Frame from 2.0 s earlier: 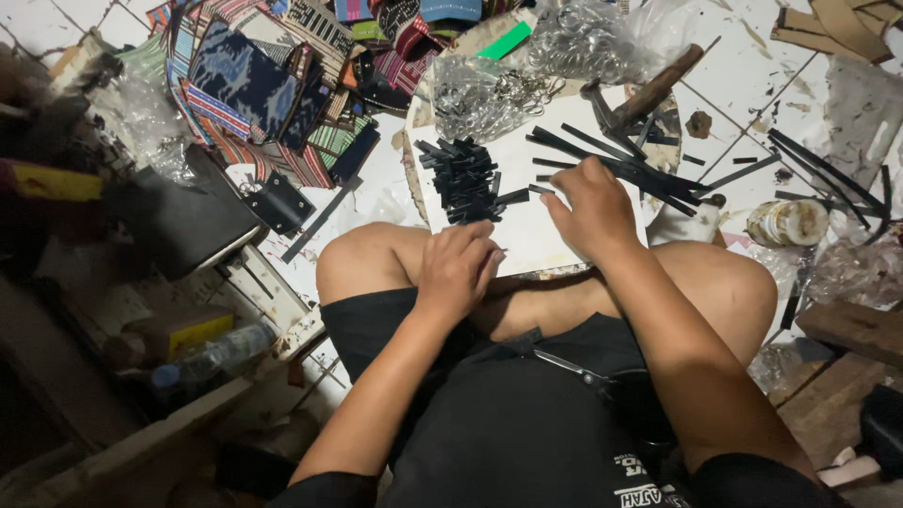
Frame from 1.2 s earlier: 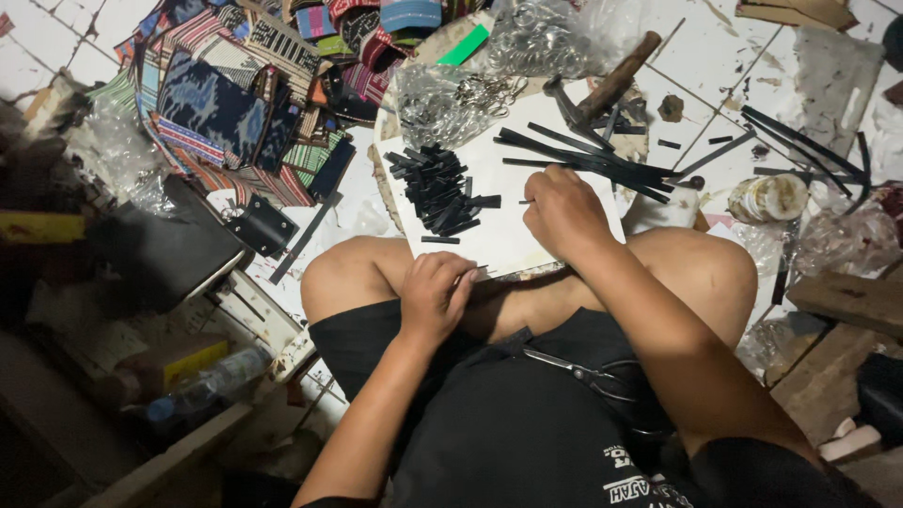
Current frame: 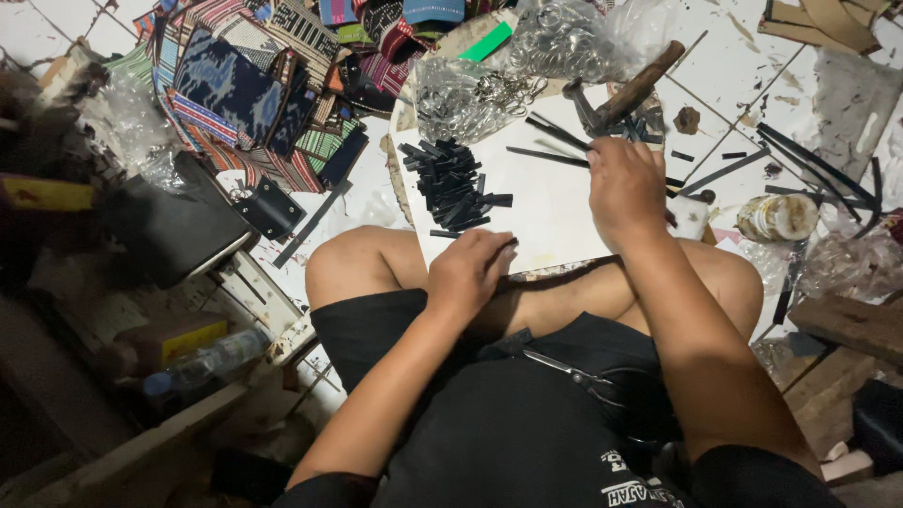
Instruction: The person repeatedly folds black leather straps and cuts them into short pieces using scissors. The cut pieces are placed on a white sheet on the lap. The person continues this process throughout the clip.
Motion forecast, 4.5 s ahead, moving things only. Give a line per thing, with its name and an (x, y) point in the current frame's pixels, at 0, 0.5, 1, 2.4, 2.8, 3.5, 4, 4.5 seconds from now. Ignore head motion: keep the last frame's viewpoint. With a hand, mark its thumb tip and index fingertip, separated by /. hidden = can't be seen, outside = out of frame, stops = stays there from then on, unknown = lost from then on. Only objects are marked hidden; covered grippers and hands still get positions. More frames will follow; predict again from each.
bunch of black leather straps: (581, 144) (587, 155) (590, 155) (747, 133) (598, 225) (476, 299) (439, 302) (475, 291)
short black leather piece: (508, 241) (500, 239) (498, 238) hidden hidden (501, 237) (498, 245) (489, 284)
left hand: (511, 251)/(512, 236) (508, 249)/(501, 220) (510, 243)/(502, 215) (543, 132)/(524, 122) (569, 220)/(570, 191) (464, 297)/(469, 276) (435, 297)/(436, 278) (492, 294)/(492, 271)
right hand: (592, 155)/(593, 151) (590, 160)/(590, 146) (595, 163)/(600, 153) (724, 159)/(735, 141) (599, 263)/(597, 239) (527, 256)/(525, 241) (511, 247)/(510, 240) (502, 302)/(505, 286)

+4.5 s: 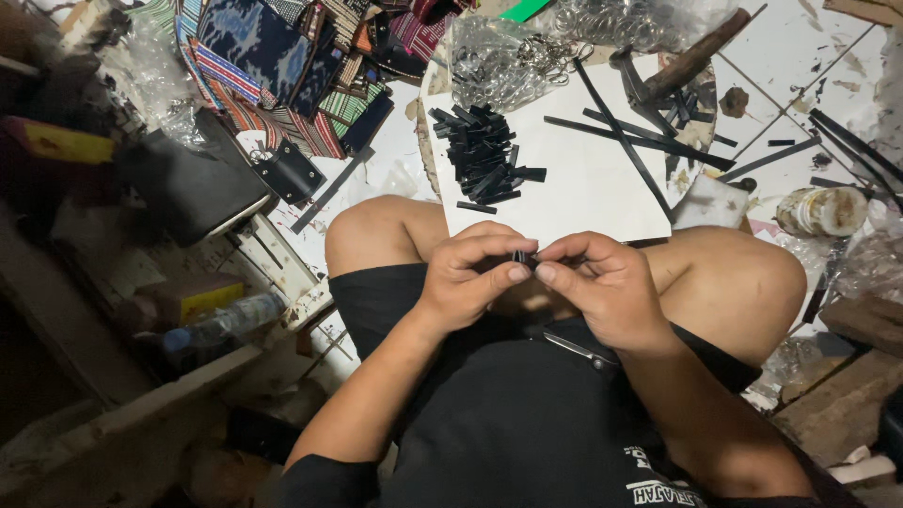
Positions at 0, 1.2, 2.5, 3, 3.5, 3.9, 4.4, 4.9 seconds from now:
black-handled metal scissors: (598, 361) (598, 361) (598, 361) (598, 361) (598, 361) (624, 378) (554, 291) (548, 287)
bunch of black leather straps: (523, 260) (530, 283) (562, 293) (584, 264) (592, 174) (581, 188) (584, 203) (583, 201)
short black leather piece: (526, 257) (524, 280) hidden hidden hidden hidden hidden hidden
left hand: (528, 268)/(529, 244) (527, 288)/(531, 271) (542, 288)/(547, 275) (562, 267)/(563, 263) (528, 219)/(530, 226) (523, 226)/(524, 233) (520, 242)/(520, 240) (517, 240)/(516, 238)
right hand: (536, 277)/(540, 261) (544, 293)/(537, 278) (549, 286)/(549, 285) (588, 270)/(596, 257) (646, 401)/(670, 402) (627, 400)/(642, 392) (536, 324)/(549, 330) (537, 317)/(553, 332)

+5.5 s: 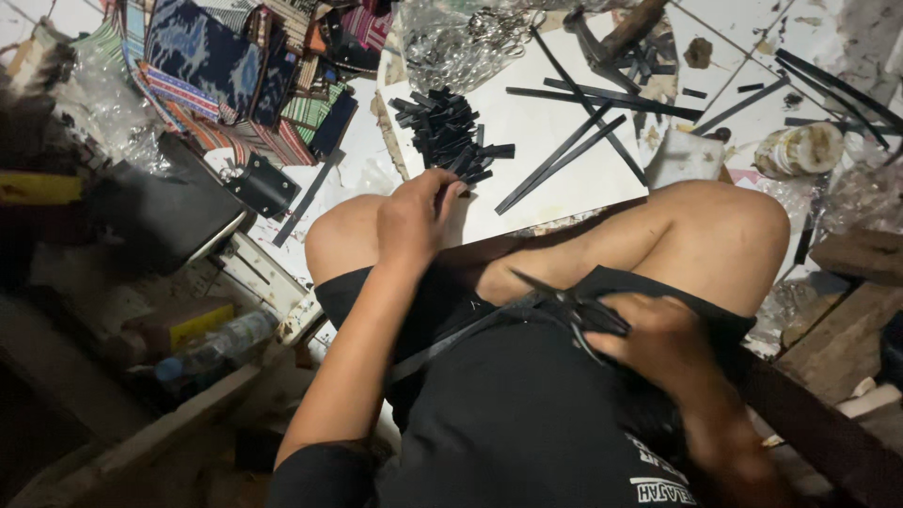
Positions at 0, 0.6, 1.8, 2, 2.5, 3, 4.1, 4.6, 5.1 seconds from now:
black-handled metal scissors: (571, 305) (621, 345) stops
bunch of black leather straps: (559, 159) (559, 159) (534, 249) (552, 241) (558, 252) (555, 236) (572, 235) (567, 245) (572, 248)
left hand: (458, 187)/(453, 180) (424, 219)/(423, 209) (535, 277)/(527, 264) (554, 268)/(528, 221) (567, 260)/(573, 234) (563, 251)/(562, 210) (537, 234)/(539, 219) (532, 249)/(533, 236) (548, 252)/(551, 243)
right hand: (587, 335)/(599, 304) (539, 235)/(531, 206) (549, 286)/(546, 260) (563, 266)/(559, 249) (573, 263)/(566, 264) (573, 248)/(565, 241) (575, 239)/(576, 224) (570, 245)/(569, 242) (560, 249)/(565, 245)

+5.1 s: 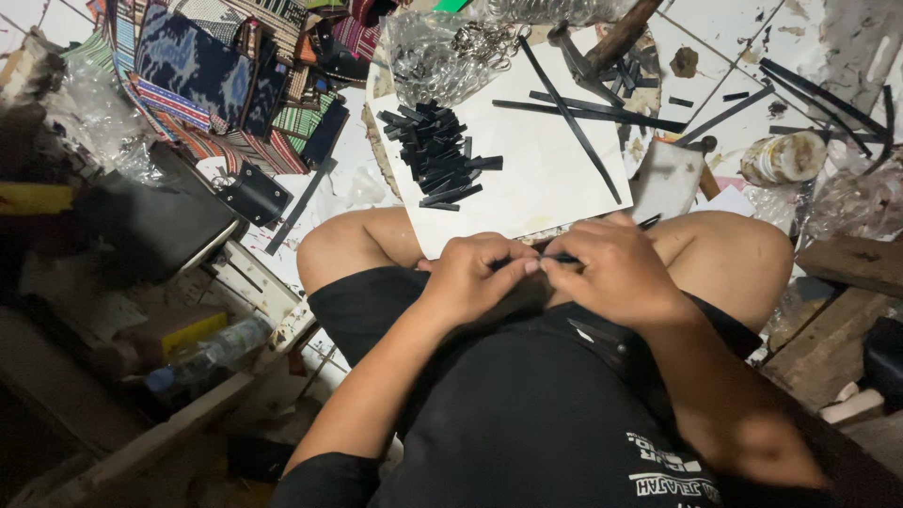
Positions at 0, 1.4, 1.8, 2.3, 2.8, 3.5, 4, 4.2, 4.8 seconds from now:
black-handled metal scissors: (618, 347) (534, 275) (529, 270) (531, 264) (603, 349) stops
bunch of black leather straps: (556, 258) (531, 196) (534, 193) (526, 161) (526, 161) (524, 164) (496, 183) (495, 189) (499, 226)
short black leather piece: hidden hidden hidden hidden hidden (397, 223) (423, 225) (432, 227) (461, 231)
left hand: (532, 262)/(535, 254) (490, 234)/(491, 232) (489, 236)/(491, 234) (487, 227)/(489, 227) (447, 199)/(438, 192) (405, 226)/(398, 213) (420, 230)/(418, 219) (416, 230)/(413, 220) (488, 234)/(480, 208)
right hand: (544, 259)/(549, 255) (517, 306)/(534, 307) (517, 302)/(535, 310) (523, 288)/(537, 299) (645, 384)/(657, 359) (521, 193)/(509, 183) (504, 183)/(496, 178) (505, 186)/(508, 186) (512, 236)/(507, 217)

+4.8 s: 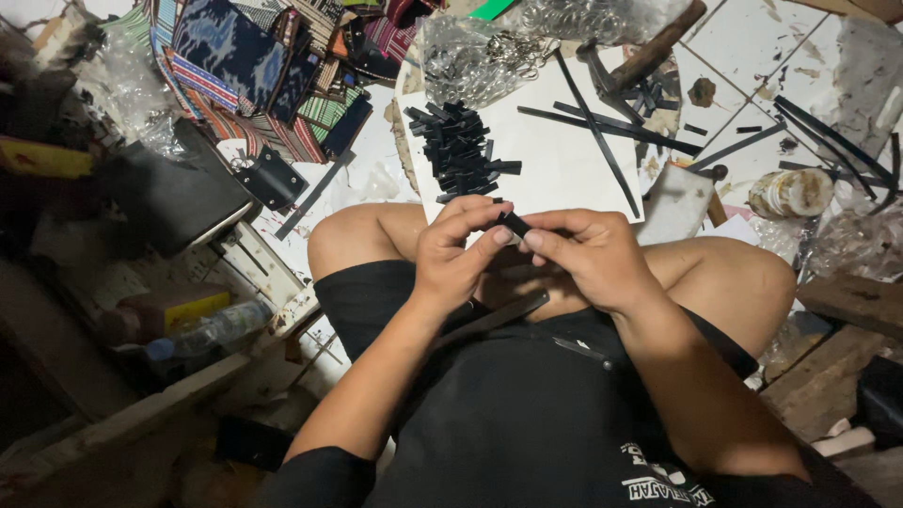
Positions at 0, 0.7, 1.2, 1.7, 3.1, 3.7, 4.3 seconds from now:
bunch of black leather straps: (518, 227) (536, 268) (535, 257) (551, 267) (535, 262) (524, 259) (535, 264)
short black leather piece: (480, 229) (530, 238) (568, 217) (545, 238) (532, 255) hidden hidden
left hand: (507, 234)/(501, 208) (528, 268)/(530, 248) (526, 250)/(527, 233) (535, 249)/(532, 221) (536, 268)/(527, 230) (510, 253)/(502, 213) (519, 278)/(523, 248)
right hand: (529, 239)/(525, 220) (548, 246)/(534, 213) (590, 200)/(588, 192) (554, 239)/(561, 226) (544, 266)/(546, 253) (544, 276)/(530, 264) (542, 265)/(540, 265)

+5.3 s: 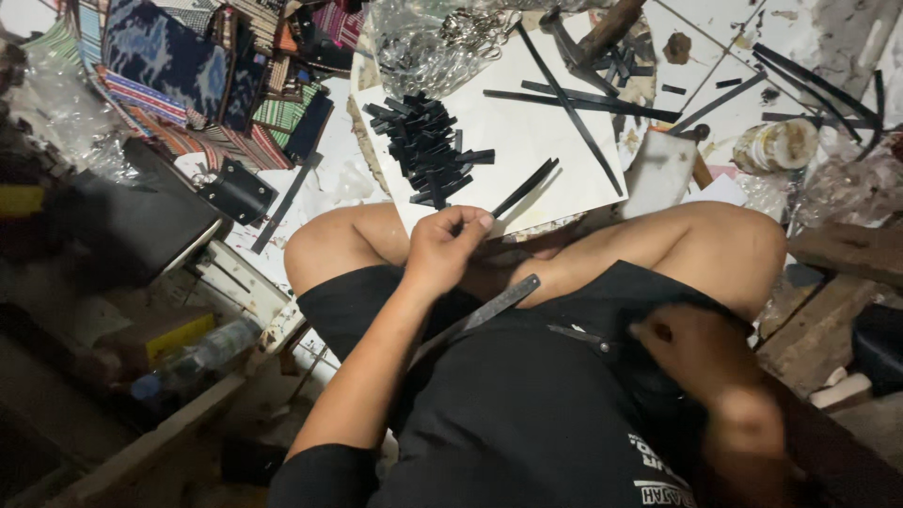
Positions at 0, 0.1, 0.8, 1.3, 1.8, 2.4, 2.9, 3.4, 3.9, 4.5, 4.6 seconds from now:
black-handled metal scissors: (602, 344) (602, 344) (589, 306) (532, 271) (532, 267) (533, 258) (602, 317) (598, 339) stops
bunch of black leather straps: (525, 188) (525, 183) (549, 195) (548, 206) (540, 205) (519, 148) (519, 148) (519, 148) (512, 172) (499, 222) (496, 232)
short black leather piece: hidden hidden hidden hidden hidden hidden hidden hidden (387, 224) (474, 204) (482, 208)
left hand: (485, 218)/(488, 224) (483, 213)/(488, 222) (501, 223)/(504, 223) (502, 235)/(505, 234) (498, 231)/(501, 230) (496, 220)/(499, 218) (438, 182)/(432, 179) (418, 192)/(414, 188) (385, 238)/(385, 237) (487, 236)/(480, 211) (493, 243)/(488, 219)
right hand: (633, 329)/(651, 347) (628, 355)/(650, 355) (569, 330)/(586, 346) (519, 300)/(534, 312) (518, 295)/(533, 311) (519, 281)/(533, 299) (619, 349)/(634, 316) (583, 254)/(584, 229) (521, 169)/(522, 170) (510, 233)/(501, 222) (509, 241)/(503, 225)

